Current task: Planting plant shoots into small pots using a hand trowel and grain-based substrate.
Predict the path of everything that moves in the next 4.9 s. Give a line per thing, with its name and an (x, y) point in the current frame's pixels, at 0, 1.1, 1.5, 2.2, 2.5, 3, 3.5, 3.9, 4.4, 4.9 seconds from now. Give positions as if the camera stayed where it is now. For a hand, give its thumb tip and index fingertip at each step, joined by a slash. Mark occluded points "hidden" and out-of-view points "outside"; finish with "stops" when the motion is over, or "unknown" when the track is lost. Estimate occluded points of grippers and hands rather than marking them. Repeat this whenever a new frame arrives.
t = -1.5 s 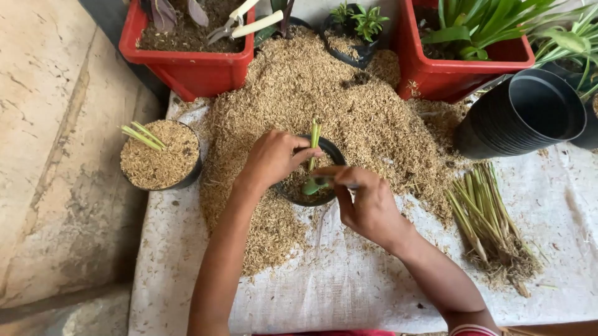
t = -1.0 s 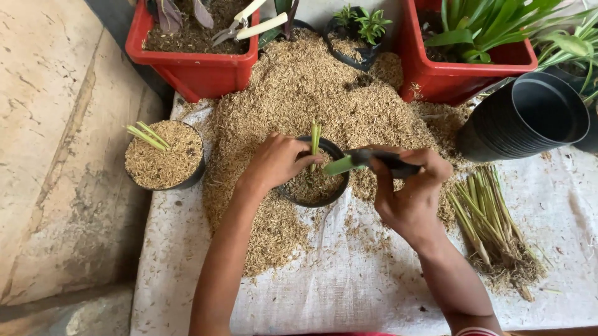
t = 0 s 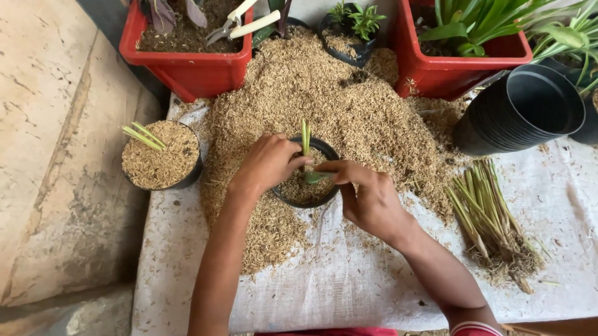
hand trowel with black blade and green handle: (327, 175) (335, 170) (338, 158) (336, 161) (318, 166) (354, 154) (350, 159) (333, 173) (369, 136) (349, 145)
small bunch of pale green shoots: (306, 143) (298, 143) (298, 141) (298, 139) (301, 138) (309, 135) (314, 135) (318, 139) (318, 138) (307, 149)
left hand: (303, 161)/(298, 159) (273, 158)/(269, 157) (273, 162)/(268, 155) (272, 159)/(269, 151) (273, 151)/(275, 149) (271, 165)/(269, 161) (275, 161)/(266, 162) (275, 150)/(273, 147) (313, 156)/(318, 137) (305, 158)/(300, 154)
right hand: (342, 172)/(340, 174) (344, 166)/(346, 158) (355, 156)/(372, 157) (349, 157)/(357, 160) (338, 168)/(338, 166) (368, 149)/(375, 142) (358, 151)/(370, 145) (341, 165)/(349, 158) (383, 131)/(401, 121) (360, 143)/(375, 133)

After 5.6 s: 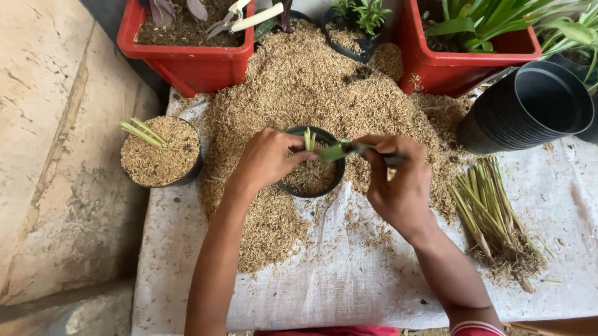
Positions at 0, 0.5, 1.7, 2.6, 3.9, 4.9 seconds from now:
hand trowel with black blade and green handle: (357, 149) (335, 161) (352, 159) (354, 147) (341, 173) (413, 93)
right hand: (373, 146)/(384, 141) (361, 160)/(362, 156) (368, 155)/(372, 146) (375, 143)/(383, 138) (358, 166)/(360, 157) (415, 132)/(444, 88)

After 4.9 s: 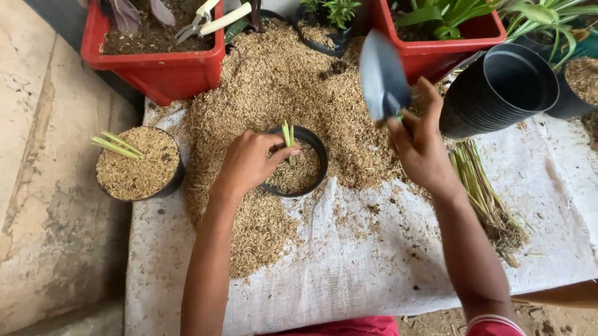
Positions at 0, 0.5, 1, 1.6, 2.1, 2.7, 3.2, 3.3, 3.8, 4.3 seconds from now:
hand trowel with black blade and green handle: (386, 86) (369, 160) (369, 142) (341, 148) (334, 125) (348, 105) (329, 136) (335, 137) (342, 132) (339, 129)
right hand: (392, 124)/(415, 79) (383, 178)/(376, 152) (368, 152)/(367, 131) (357, 162)/(345, 131) (352, 146)/(351, 112) (330, 119)/(368, 87) (317, 135)/(354, 108) (323, 132)/(377, 101) (334, 127)/(399, 106) (337, 122)/(383, 98)

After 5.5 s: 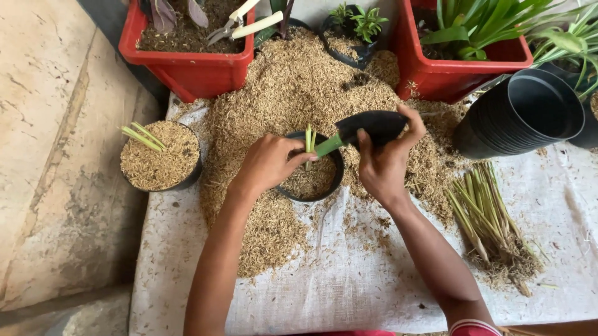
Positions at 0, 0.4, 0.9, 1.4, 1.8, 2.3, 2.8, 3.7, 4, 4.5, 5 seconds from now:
hand trowel with black blade and green handle: (363, 129) (353, 144) (358, 146) (350, 156) (348, 155) (337, 156) (328, 164) (350, 149) (351, 146) (347, 142) (351, 154)
right hand: (360, 128)/(397, 103) (357, 145)/(376, 121) (360, 144)/(382, 123) (350, 153)/(373, 135) (352, 149)/(373, 132) (349, 154)/(369, 145) (340, 160)/(350, 153) (364, 144)/(374, 133) (367, 140)/(376, 131) (367, 141)/(372, 137) (370, 152)/(370, 144)

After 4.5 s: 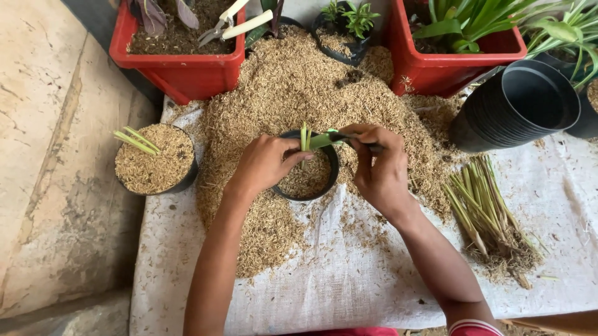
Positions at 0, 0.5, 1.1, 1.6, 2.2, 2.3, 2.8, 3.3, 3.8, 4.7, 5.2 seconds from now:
hand trowel with black blade and green handle: (341, 139) (345, 151) (322, 162) (330, 166) (339, 160) (338, 151) (391, 99) (409, 118) (420, 172) (402, 155) (352, 161)
left hand: (303, 153)/(300, 150) (305, 153)/(300, 149) (304, 152)/(299, 149) (305, 150)/(298, 148) (302, 156)/(299, 147) (300, 160)/(299, 130) (336, 202)/(290, 129) (315, 214)/(294, 124) (304, 215)/(293, 129) (302, 161)/(302, 153) (295, 158)/(292, 153)
right hand: (362, 137)/(367, 133) (365, 149)/(364, 141) (349, 160)/(346, 162) (352, 160)/(347, 156) (343, 154)/(351, 135) (324, 159)/(329, 146) (409, 146)/(424, 101) (426, 148)/(426, 130) (456, 203)/(447, 168) (417, 170)/(419, 146) (370, 172)/(367, 146)

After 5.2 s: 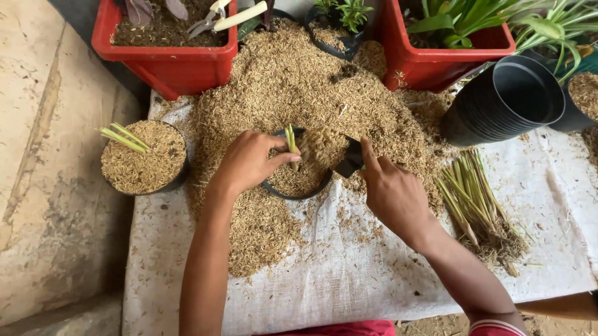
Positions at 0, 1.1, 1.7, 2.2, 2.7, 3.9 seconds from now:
hand trowel with black blade and green handle: (349, 157) (371, 105) (352, 147) (351, 142) (346, 140) (325, 170)
right hand: (367, 168)/(364, 141) (359, 122)/(373, 97) (352, 143)/(384, 116) (353, 139)/(381, 126) (354, 134)/(382, 129) (337, 163)/(348, 160)

